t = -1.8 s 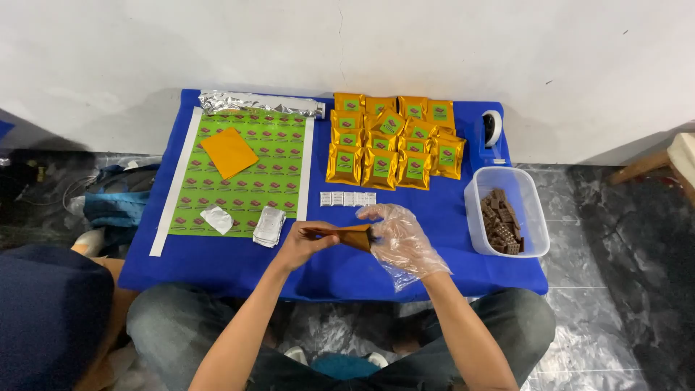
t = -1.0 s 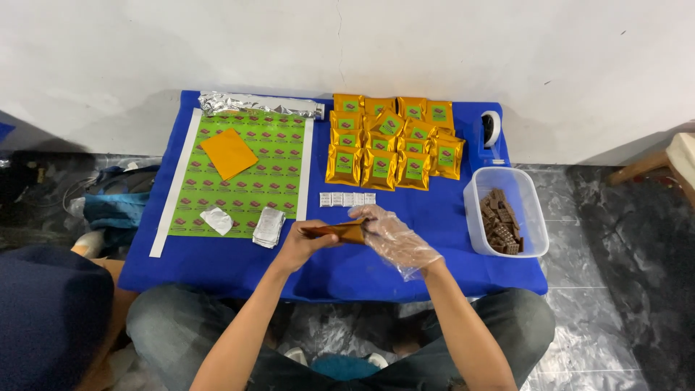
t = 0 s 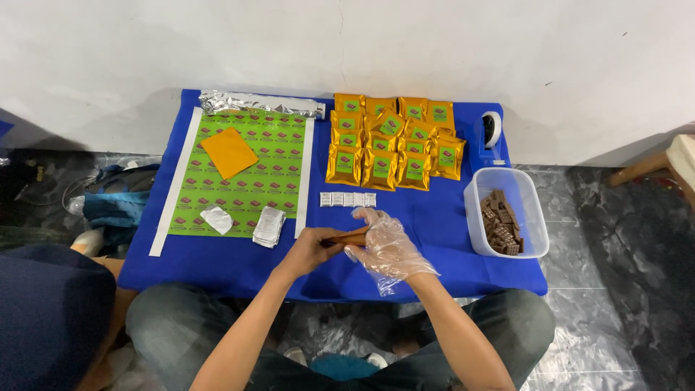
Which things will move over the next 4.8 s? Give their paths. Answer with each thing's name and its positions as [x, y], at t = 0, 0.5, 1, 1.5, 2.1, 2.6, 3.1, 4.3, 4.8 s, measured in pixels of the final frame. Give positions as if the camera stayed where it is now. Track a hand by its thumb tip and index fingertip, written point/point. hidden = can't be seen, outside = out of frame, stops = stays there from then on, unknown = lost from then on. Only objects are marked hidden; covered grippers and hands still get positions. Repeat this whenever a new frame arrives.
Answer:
gold foil pouch: [345, 238] [330, 218] [336, 233] [335, 236] stops
small white sachet: [370, 200] [370, 200] [370, 200] [371, 202] [379, 203] [360, 224] hidden hidden hidden
left hand: [347, 249]/[351, 237] [331, 227]/[332, 221] [332, 231]/[337, 219] [335, 236]/[337, 221] [336, 238]/[337, 222] [335, 236]/[336, 222] [341, 239]/[340, 221] [338, 237]/[343, 224] [338, 237]/[342, 226]
right hand: [347, 250]/[354, 216] [370, 209]/[370, 197] [370, 210]/[373, 192] [369, 203]/[377, 197] [382, 207]/[378, 201] [364, 232]/[358, 216] [351, 238]/[355, 248] [332, 268]/[343, 249] [332, 266]/[346, 252]

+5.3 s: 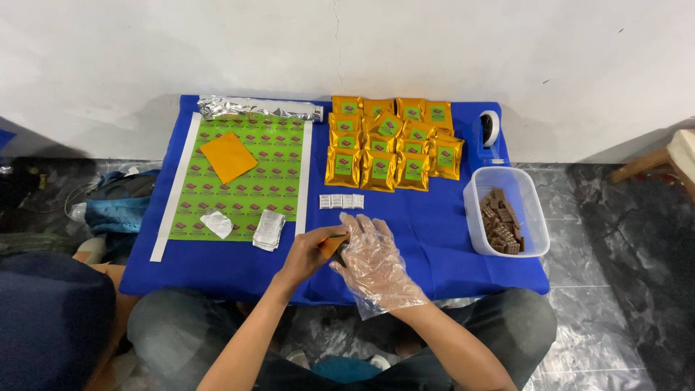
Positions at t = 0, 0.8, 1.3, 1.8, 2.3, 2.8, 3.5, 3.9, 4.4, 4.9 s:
small white sachet: [358, 201] [358, 201] [358, 201] [358, 205] [358, 210] [365, 205] [329, 235] hidden hidden hidden
left hand: [341, 241]/[347, 231] [332, 232]/[338, 222] [323, 228]/[333, 220] [327, 231]/[337, 223] [326, 231]/[338, 223] [331, 232]/[339, 221] [332, 237]/[340, 220] [334, 238]/[339, 220] [336, 242]/[339, 229] [329, 233]/[337, 220]
right hand: [333, 264]/[349, 254] [347, 262]/[343, 236] [361, 217]/[361, 198] [355, 213]/[361, 199] [357, 212]/[364, 207] [371, 210]/[367, 200] [348, 233]/[353, 232] [330, 232]/[344, 241] [331, 234]/[336, 240] [359, 211]/[357, 203]

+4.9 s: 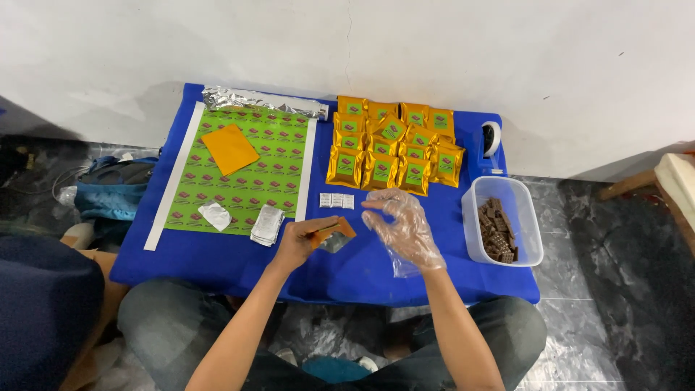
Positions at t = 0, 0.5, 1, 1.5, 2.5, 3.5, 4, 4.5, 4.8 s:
small white sachet: [349, 202] [349, 202] [347, 201] [349, 207] [364, 215] [334, 235] hidden hidden hidden
right hand: [363, 212]/[362, 204] [352, 221]/[354, 199] [347, 218]/[352, 203] [348, 213]/[355, 195] [363, 215]/[359, 212] [342, 236]/[351, 232] [334, 229]/[343, 244] [351, 208]/[347, 198] [344, 217]/[345, 196]

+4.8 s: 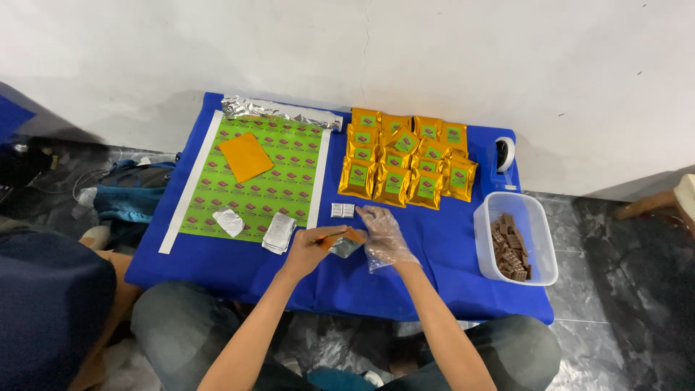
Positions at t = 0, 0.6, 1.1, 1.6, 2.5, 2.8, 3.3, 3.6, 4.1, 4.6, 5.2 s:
small white sachet: [349, 211] [348, 215] [359, 221] [368, 222] hidden hidden hidden hidden hidden hidden hidden
small white sachet: [337, 210] [337, 210] [337, 210] [337, 210] [337, 210] [337, 210] [337, 210] [337, 210] [335, 210] [358, 222] [357, 236]
right hand: [355, 228]/[356, 207] [353, 227]/[353, 205] [357, 224]/[359, 217] [379, 222]/[376, 216] [356, 247]/[354, 245] [352, 265]/[357, 255] [350, 235]/[353, 228] [350, 225]/[353, 209] [331, 222]/[337, 205] [364, 227]/[362, 221] [369, 236]/[363, 229]

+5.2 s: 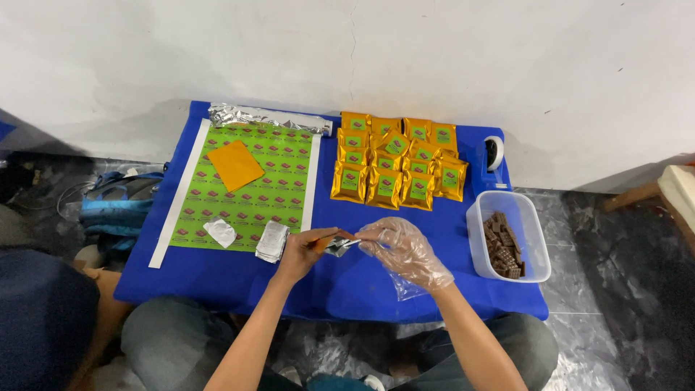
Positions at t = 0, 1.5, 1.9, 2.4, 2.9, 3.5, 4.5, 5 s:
gold foil pouch: [332, 243] [334, 244] [337, 245] [336, 239] [347, 231] [346, 228] [355, 225] [352, 227]
left hand: [328, 242]/[341, 228] [337, 249]/[345, 233] [339, 249]/[345, 233] [339, 250]/[342, 237] [356, 243]/[347, 241] [352, 241]/[342, 242] [357, 233]/[351, 227] [350, 226]/[346, 226]
right hand: [362, 241]/[356, 234] [352, 254]/[354, 251] [352, 260]/[358, 251] [337, 252]/[356, 211] [337, 233]/[345, 234] [334, 230]/[349, 226] [345, 220]/[357, 218] [347, 210]/[356, 218]

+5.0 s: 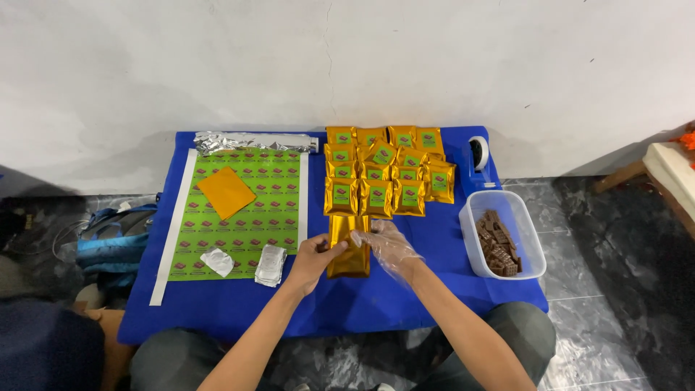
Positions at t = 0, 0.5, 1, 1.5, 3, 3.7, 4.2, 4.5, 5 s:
gold foil pouch: [349, 245] [347, 245] [349, 245] [347, 245] [348, 228] [349, 241] [353, 248] [352, 252] [348, 245]
left hand: [346, 244]/[343, 245] [344, 240]/[343, 241] [354, 242]/[346, 234] [347, 240]/[343, 238] [343, 246]/[340, 240] [345, 247]/[344, 243] [358, 250]/[351, 244] [359, 246]/[357, 242] [350, 240]/[346, 235]
right hand: [341, 232]/[351, 237] [336, 245]/[345, 242] [341, 235]/[346, 238] [331, 234]/[339, 233] [338, 239]/[347, 237] [334, 235]/[346, 234] [352, 228]/[367, 226] [356, 221]/[358, 208] [339, 242]/[346, 234]

